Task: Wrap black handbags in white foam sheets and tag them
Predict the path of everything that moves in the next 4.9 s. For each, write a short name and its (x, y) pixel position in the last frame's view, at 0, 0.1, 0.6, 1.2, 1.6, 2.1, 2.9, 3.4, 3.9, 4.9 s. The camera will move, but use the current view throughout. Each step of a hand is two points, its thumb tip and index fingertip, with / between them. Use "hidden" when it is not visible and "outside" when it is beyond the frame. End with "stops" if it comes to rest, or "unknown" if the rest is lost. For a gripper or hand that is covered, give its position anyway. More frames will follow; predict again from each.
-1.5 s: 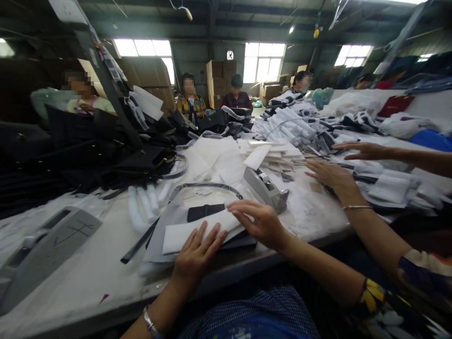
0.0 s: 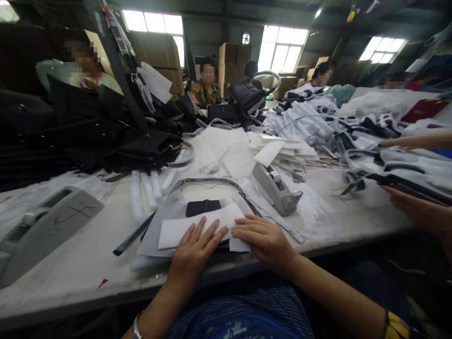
thin translucent white wrapping strip: (237, 235) (240, 242) (242, 254) (242, 235) (240, 231) (235, 219) (235, 218) (238, 219) (239, 220) (238, 276)
left hand: (209, 243)/(225, 229) (209, 243)/(225, 229) (203, 245)/(224, 227) (227, 242)/(235, 227) (227, 242)/(236, 229) (231, 241)/(237, 228) stops
right hand: (248, 236)/(231, 235) (250, 243)/(233, 239) (253, 255)/(237, 250) (253, 260)/(239, 257) (247, 239)/(236, 231) (238, 227)/(232, 220) (227, 207)/(226, 208) (253, 271)/(239, 266) (258, 270)/(243, 261) (249, 268)/(236, 262)

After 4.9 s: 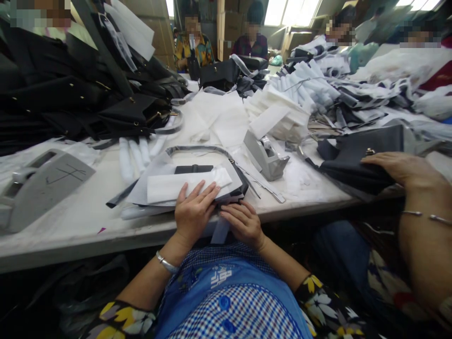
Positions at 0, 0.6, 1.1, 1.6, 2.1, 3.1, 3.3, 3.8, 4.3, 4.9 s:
thin translucent white wrapping strip: (221, 226) (230, 237) (227, 191) (225, 189) (223, 186) stops
piece of clear tape: hidden hidden hidden hidden hidden (276, 145) (295, 144) (289, 175) (257, 179) (217, 178)
right hand: (231, 221)/(220, 215) (238, 244)/(224, 239) (233, 186)/(217, 185) unknown

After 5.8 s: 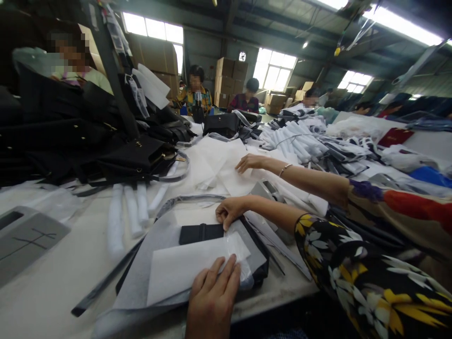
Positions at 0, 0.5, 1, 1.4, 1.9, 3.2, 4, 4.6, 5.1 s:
black handbag with white foam wrapping: (196, 261) (195, 264) (197, 261) (197, 262) (201, 259) (194, 244) (180, 209) (183, 204) (193, 208)
thin translucent white wrapping strip: (238, 256) (240, 260) (238, 258) (234, 252) (236, 248) (238, 221) (196, 184) (196, 182) (207, 185)
thin translucent white wrapping strip: hidden hidden hidden hidden hidden hidden (255, 214) (240, 205) (234, 245)
left hand: (235, 282)/(241, 266) (227, 280)/(240, 267) (227, 279)/(240, 266) (230, 298)/(239, 278) (168, 291)/(182, 268) (166, 289)/(177, 268) (162, 255)/(141, 231) (163, 250)/(141, 228) (169, 252)/(154, 229)
right hand: (225, 233)/(223, 225) (228, 252)/(215, 224) (221, 224)/(218, 224) (228, 289)/(220, 255) (228, 294)/(222, 256) (199, 304)/(201, 277) (251, 236)/(243, 233) (237, 209)/(237, 213) (227, 274)/(224, 276)

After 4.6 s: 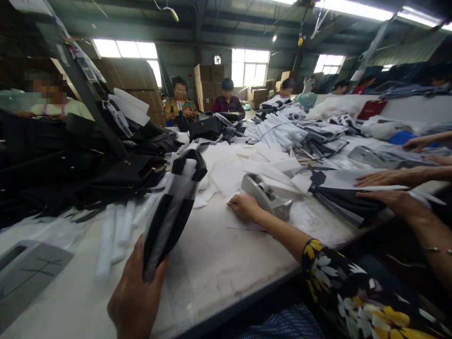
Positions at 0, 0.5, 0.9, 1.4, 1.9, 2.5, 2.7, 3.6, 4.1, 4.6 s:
black handbag with white foam wrapping: (173, 209) (182, 210) (187, 212) (185, 211) (187, 210) (180, 209) (207, 205) (235, 272) (234, 271) (231, 269)
thin translucent white wrapping strip: (182, 186) (192, 187) (198, 190) (196, 191) (198, 190) (190, 184) (222, 183) hidden hidden hidden
thin translucent white wrapping strip: (232, 201) (225, 236) (232, 264) (233, 253) (234, 258) (232, 252) (232, 273) (210, 227) (196, 226) (203, 224)
left hand: (160, 253)/(136, 236) (166, 253)/(147, 235) (169, 255)/(151, 236) (167, 256)/(150, 238) (167, 255)/(152, 236) (165, 253)/(142, 238) (181, 257)/(167, 242) (223, 322)/(241, 296) (224, 321)/(241, 294) (224, 317)/(239, 291)
right hand: (229, 204)/(230, 209) (221, 263)/(221, 266) (227, 241)/(221, 226) (221, 199)/(224, 202) (216, 210)/(211, 208) (217, 285)/(214, 244) (207, 281)/(204, 248) (211, 234)/(208, 235) (187, 238)/(197, 242) (203, 225)/(208, 219)

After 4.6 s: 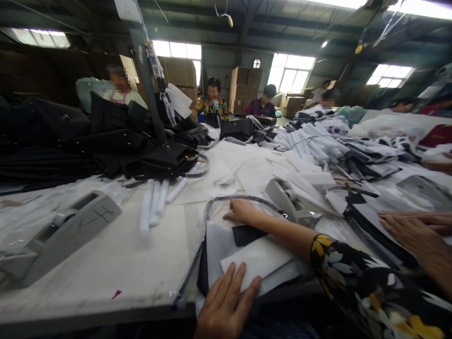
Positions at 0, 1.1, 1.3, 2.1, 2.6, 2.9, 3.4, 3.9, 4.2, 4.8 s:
black handbag with white foam wrapping: (253, 259) (261, 252) (262, 253) (266, 256) (266, 253) (264, 251) (266, 254) (265, 252) (266, 252) (264, 257)
thin translucent white wrapping strip: hidden (295, 249) (297, 250) (304, 255) stops
thin translucent white wrapping strip: (225, 215) (234, 258) (243, 300) (255, 327) (255, 313) (257, 310) (257, 300) (255, 305) (252, 289) (247, 267)
right hand: (225, 215)/(230, 211) (233, 265)/(219, 261) (245, 287)/(228, 283) (263, 332)/(249, 330) (246, 287)/(248, 275) (246, 283)/(250, 277) (250, 283)/(249, 280) (254, 309)/(248, 280) (251, 290)/(253, 276) (279, 329)/(267, 322)

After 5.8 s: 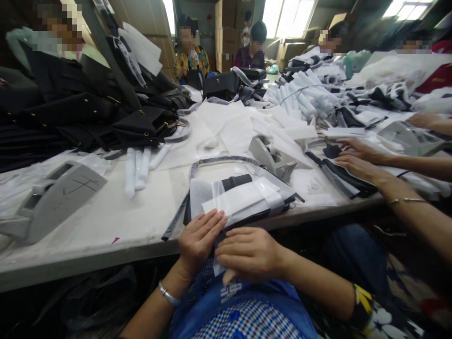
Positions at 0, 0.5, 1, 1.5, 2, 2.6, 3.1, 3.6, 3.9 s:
black handbag with white foam wrapping: (238, 197) (228, 199) (225, 198) (227, 197) (231, 190) (236, 193) (237, 191) (236, 193) (233, 193)
thin translucent white wrapping strip: (270, 193) hidden hidden hidden (264, 186) (267, 189) (268, 189) (266, 188) (263, 186)
thin translucent white wrapping strip: (220, 254) (218, 239) (217, 234) (217, 236) (220, 223) (219, 208) (231, 261) (219, 207) (217, 204)
left hand: (216, 229)/(227, 220) (214, 231)/(225, 221) (214, 230)/(225, 220) (214, 227)/(224, 218) (213, 220)/(223, 212) (215, 222)/(225, 214) (213, 221)/(225, 215) (211, 225)/(220, 220) (208, 224)/(216, 219)
right hand: (223, 262)/(216, 250) (213, 185)/(223, 191) (209, 183)/(213, 189) (206, 187)/(209, 193) (230, 215)/(223, 204) (230, 241)/(220, 241) (239, 268)/(225, 264) (226, 202)/(215, 205) (216, 200)/(220, 198)

